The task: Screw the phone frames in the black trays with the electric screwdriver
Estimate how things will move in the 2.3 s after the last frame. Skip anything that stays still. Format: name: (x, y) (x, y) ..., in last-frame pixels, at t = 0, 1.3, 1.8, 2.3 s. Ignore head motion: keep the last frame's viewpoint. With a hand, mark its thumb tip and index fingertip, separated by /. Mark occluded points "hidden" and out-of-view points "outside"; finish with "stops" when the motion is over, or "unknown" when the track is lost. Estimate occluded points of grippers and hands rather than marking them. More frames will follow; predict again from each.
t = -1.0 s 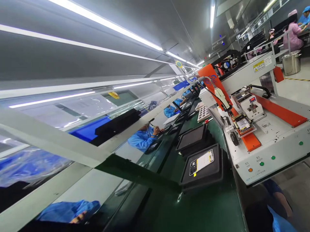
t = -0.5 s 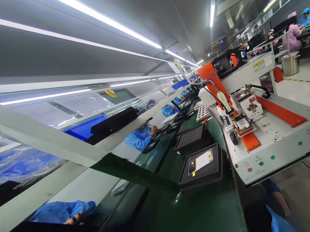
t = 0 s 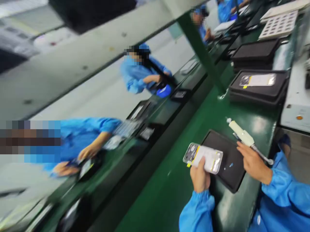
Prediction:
phone frame with yellow tab: (203, 158) hidden hidden (195, 172)
phone frame with yellow tab: hidden outside outside (221, 163)
right hand: (243, 158)/(233, 151) outside outside (236, 169)/(228, 165)

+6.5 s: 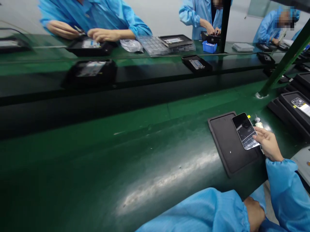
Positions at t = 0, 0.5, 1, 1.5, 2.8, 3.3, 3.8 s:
phone frame with yellow tab: (246, 131) (235, 130) (232, 139) (215, 144) (193, 153) (190, 154) (186, 155)
black foam tray: (233, 143) (233, 143) (233, 143) (220, 148) (188, 168) (196, 163) (203, 159)
right hand: (252, 135)/(252, 128) (240, 148)/(234, 136) (254, 152)/(252, 140) (235, 159)/(235, 151) (204, 159)/(208, 140) unknown

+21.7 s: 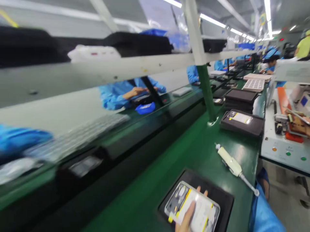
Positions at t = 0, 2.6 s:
phone frame with yellow tab: (299, 117) (196, 204)
left hand: (195, 198)/(193, 189) (257, 204)/(253, 183)

